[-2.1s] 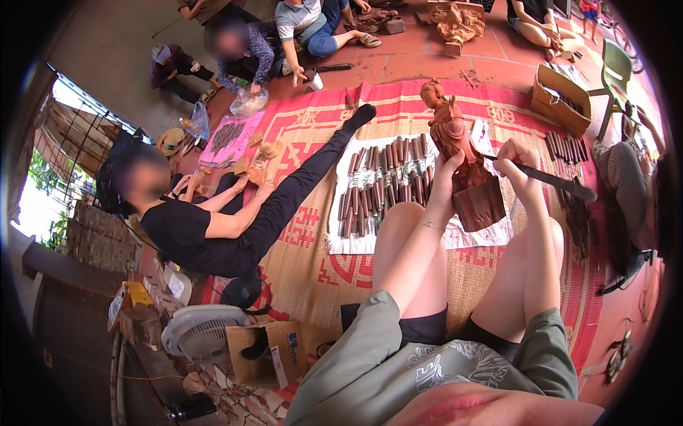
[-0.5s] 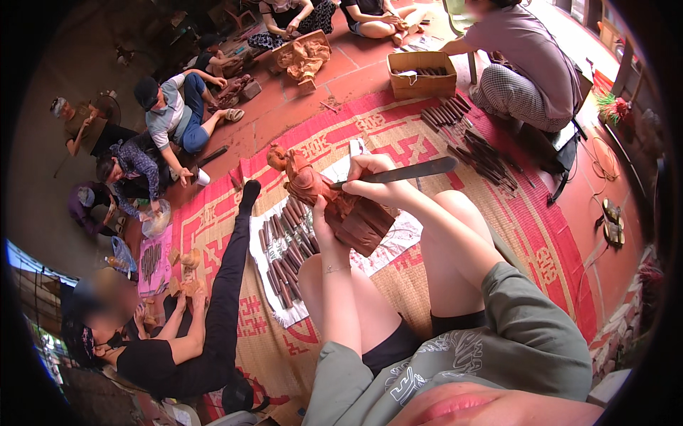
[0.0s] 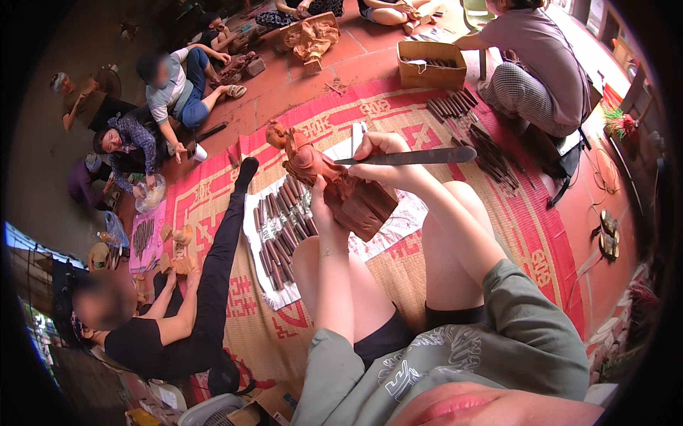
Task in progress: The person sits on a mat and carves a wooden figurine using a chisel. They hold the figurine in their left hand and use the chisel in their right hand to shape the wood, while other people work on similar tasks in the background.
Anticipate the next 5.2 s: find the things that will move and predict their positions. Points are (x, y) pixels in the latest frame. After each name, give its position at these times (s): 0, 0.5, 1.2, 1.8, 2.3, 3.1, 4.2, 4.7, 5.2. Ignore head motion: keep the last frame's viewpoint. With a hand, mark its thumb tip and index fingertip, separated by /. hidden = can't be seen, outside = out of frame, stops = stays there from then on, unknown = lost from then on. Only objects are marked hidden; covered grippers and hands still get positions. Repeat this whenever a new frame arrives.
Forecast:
long dark flat carving chisel: (407, 159) (406, 167) (416, 157) (412, 168) (405, 176) (413, 166) (416, 154) (421, 148) (420, 145)
left hand: (316, 177)/(331, 159) (315, 176)/(338, 160) (324, 176)/(338, 161) (328, 177)/(344, 165) (319, 176)/(342, 164) (327, 177)/(335, 162) (329, 176)/(333, 162) (335, 176)/(334, 160) (336, 176)/(333, 161)
right hand: (353, 171)/(364, 163) (350, 170)/(361, 170) (357, 170)/(367, 170) (358, 172)/(370, 168) (352, 176)/(362, 172) (358, 175)/(368, 171) (362, 171)/(382, 167) (368, 167)/(380, 169) (369, 167)/(381, 170)

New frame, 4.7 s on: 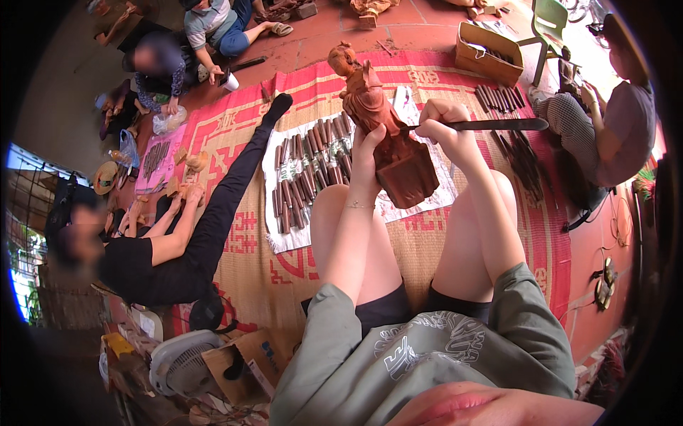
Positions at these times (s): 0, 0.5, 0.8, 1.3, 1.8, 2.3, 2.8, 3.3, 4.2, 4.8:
long dark flat carving chisel: (478, 126) (477, 123) (477, 128) (478, 122) (471, 134) (474, 131) (474, 135) (469, 142) (462, 147) (462, 143)
left hand: (382, 127)/(382, 113) (384, 128)/(381, 112) (388, 129)/(374, 109) (390, 131)/(366, 103) (380, 125)/(374, 107) (388, 128)/(371, 105) (389, 128)/(377, 108) (387, 128)/(370, 108) stops
right hand: (421, 128)/(432, 133) (421, 128)/(432, 134) (422, 130)/(431, 134) (432, 133)/(441, 135) (417, 132)/(425, 133) (421, 135)/(427, 135) (423, 136)/(429, 135) (417, 135)/(424, 133) (411, 127)/(415, 125) (404, 120)/(411, 121)

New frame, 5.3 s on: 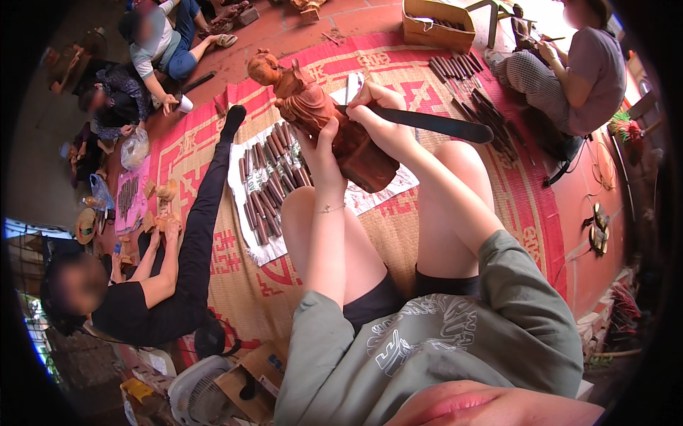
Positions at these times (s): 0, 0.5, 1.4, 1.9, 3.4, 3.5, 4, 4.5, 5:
long dark flat carving chisel: (417, 120) (421, 123) (419, 132) (418, 129) (425, 119) (424, 127) (420, 126) (432, 119) (431, 115)

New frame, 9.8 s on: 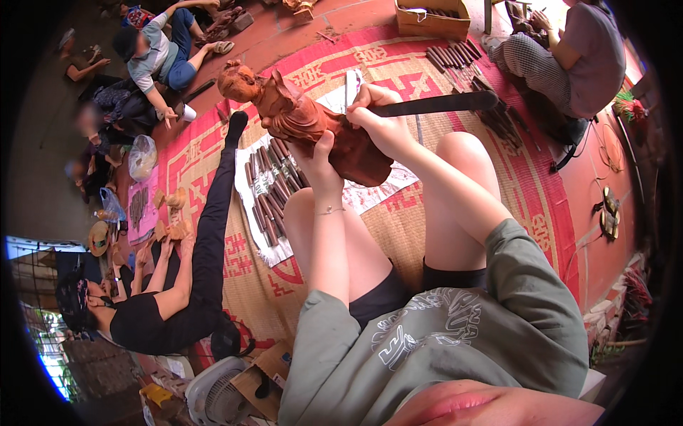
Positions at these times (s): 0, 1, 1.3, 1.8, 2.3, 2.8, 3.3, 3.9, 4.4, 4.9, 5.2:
long dark flat carving chisel: (422, 106) (418, 106) (414, 107) (409, 101) (404, 105) (404, 110) (402, 113) (411, 109) (409, 109) (412, 105) (418, 100)
left hand: (326, 132)/(298, 113) (326, 134)/(296, 114) (317, 138)/(301, 116) (302, 140)/(308, 116) (301, 136)/(315, 116) (303, 136)/(318, 115) (297, 137)/(316, 113) (298, 137)/(316, 112) (299, 135)/(311, 113) (306, 135)/(308, 115) (310, 135)/(307, 115)
right hand: (350, 113)/(358, 116) (345, 116)/(357, 119) (341, 123)/(352, 124) (338, 122)/(346, 121) (337, 123)/(346, 118) (338, 124)/(349, 121) (336, 127)/(349, 123) (342, 124)/(350, 124) (341, 125)/(354, 124) (343, 121)/(364, 121) (348, 118)/(367, 118)

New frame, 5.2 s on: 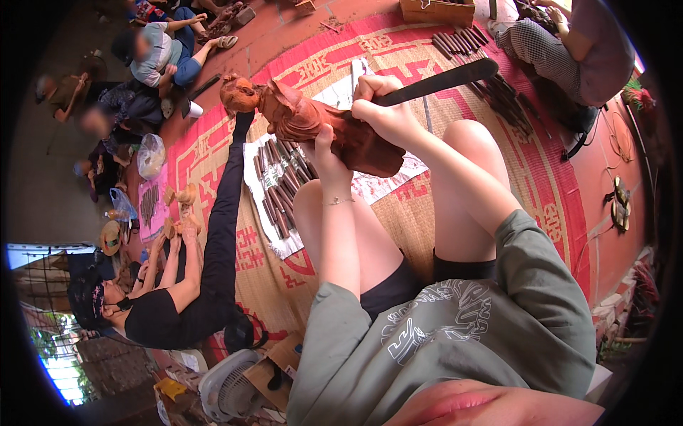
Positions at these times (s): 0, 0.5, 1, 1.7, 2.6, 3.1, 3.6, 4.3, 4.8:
long dark flat carving chisel: (424, 87) (423, 88) (423, 87) (423, 85) (409, 86) (411, 88) (407, 88) (408, 85) (408, 101)
right hand: (353, 108)/(372, 108) (352, 112)/(371, 107) (352, 110)/(372, 108) (352, 109)/(370, 108) (348, 109)/(366, 107) (346, 110)/(362, 108) (342, 110)/(360, 107) (342, 108)/(359, 105) (338, 120)/(353, 113)

